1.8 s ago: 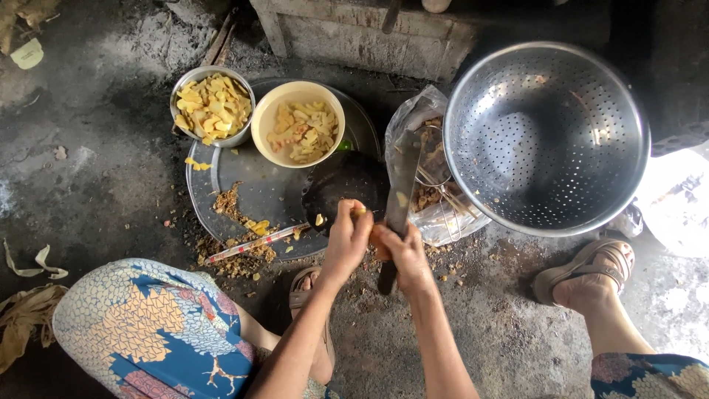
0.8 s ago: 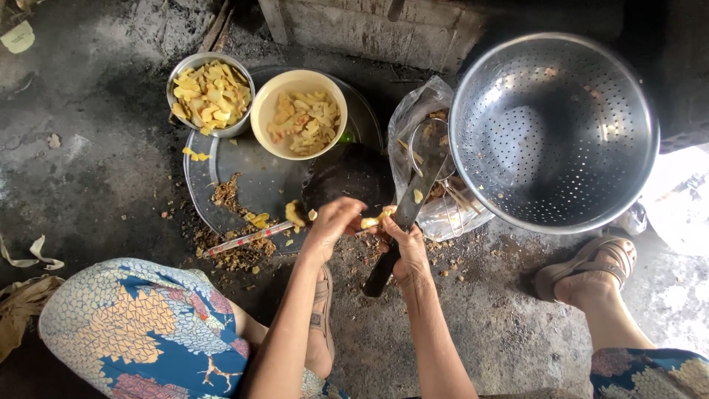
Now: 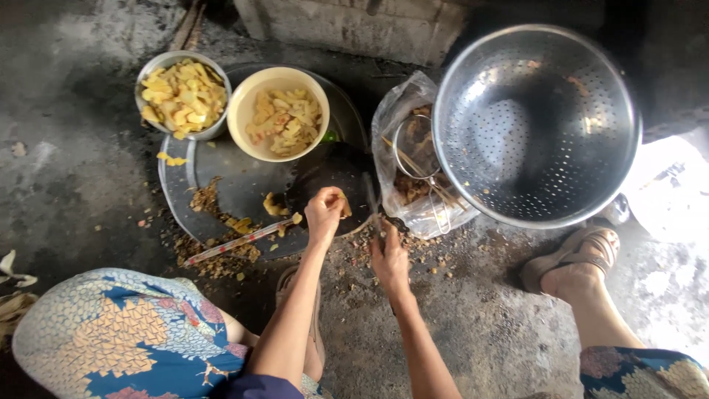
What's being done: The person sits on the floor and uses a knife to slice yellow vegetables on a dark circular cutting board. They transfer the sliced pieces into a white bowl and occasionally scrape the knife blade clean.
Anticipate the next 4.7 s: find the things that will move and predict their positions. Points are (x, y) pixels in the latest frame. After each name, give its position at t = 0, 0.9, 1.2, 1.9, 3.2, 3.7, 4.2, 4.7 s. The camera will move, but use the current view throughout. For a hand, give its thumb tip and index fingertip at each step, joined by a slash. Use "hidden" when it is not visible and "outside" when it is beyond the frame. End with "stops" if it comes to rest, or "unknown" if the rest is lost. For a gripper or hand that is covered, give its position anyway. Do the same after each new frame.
large knife with black handle: (376, 216) (362, 221) (363, 221) (363, 219) (363, 226) (363, 226) (364, 223) (366, 221)
left hand: (346, 204)/(346, 195) (347, 203)/(351, 200) (349, 203)/(352, 201) (359, 205)/(357, 199) (355, 204)/(355, 207) (355, 204)/(355, 207) (354, 204)/(356, 207) (348, 204)/(349, 201)
right hand: (375, 238)/(379, 223) (367, 254)/(365, 235) (367, 257)/(367, 233) (368, 247)/(365, 231) (374, 262)/(369, 244) (374, 263)/(369, 244) (373, 257)/(368, 238) (373, 255)/(370, 240)

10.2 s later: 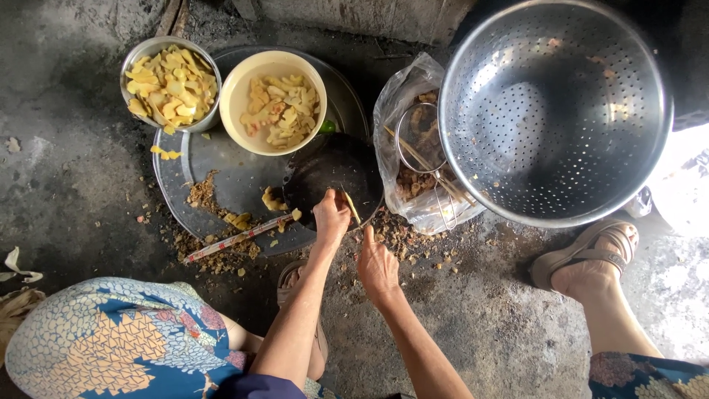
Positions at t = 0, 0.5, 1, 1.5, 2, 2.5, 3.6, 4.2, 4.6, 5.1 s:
right hand: (371, 252)/(366, 234) (367, 243)/(363, 229) (369, 245)/(363, 231) (370, 258)/(365, 246) (372, 259)/(365, 244) (371, 256)/(364, 242) (365, 242)/(365, 231) (364, 241)/(361, 215) (366, 240)/(363, 212) (363, 252)/(364, 242)

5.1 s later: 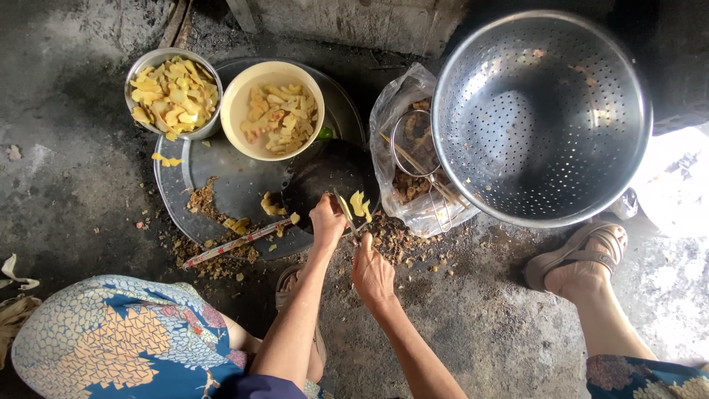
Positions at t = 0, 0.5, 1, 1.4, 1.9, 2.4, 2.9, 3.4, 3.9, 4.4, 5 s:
large knife with black handle: (351, 224) (353, 226) (352, 226) (355, 222) (354, 223) (353, 227) (354, 226) (354, 224) (354, 222) (349, 218) (365, 231)
right hand: (360, 253)/(361, 244) (363, 256)/(361, 245) (362, 256)/(360, 244) (362, 250)/(359, 240) (364, 251)/(361, 243) (364, 258)/(360, 245) (368, 257)/(361, 246) (360, 254)/(360, 238) (361, 247)/(358, 235) (361, 243)/(362, 233) (360, 247)/(373, 231)

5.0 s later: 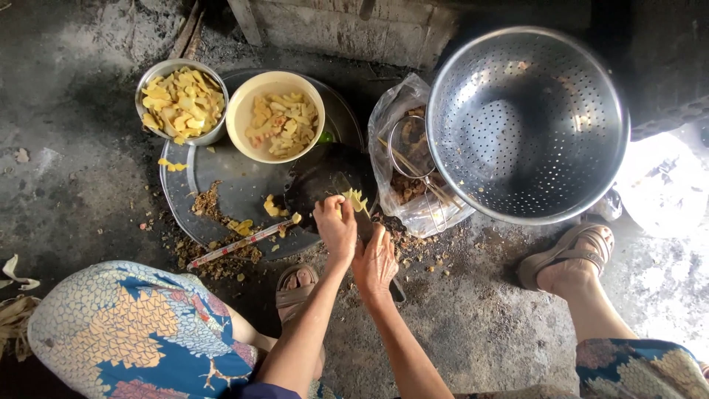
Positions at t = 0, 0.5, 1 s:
left hand: (348, 202)/(344, 202) (365, 209)/(349, 208) (338, 202)/(339, 202)

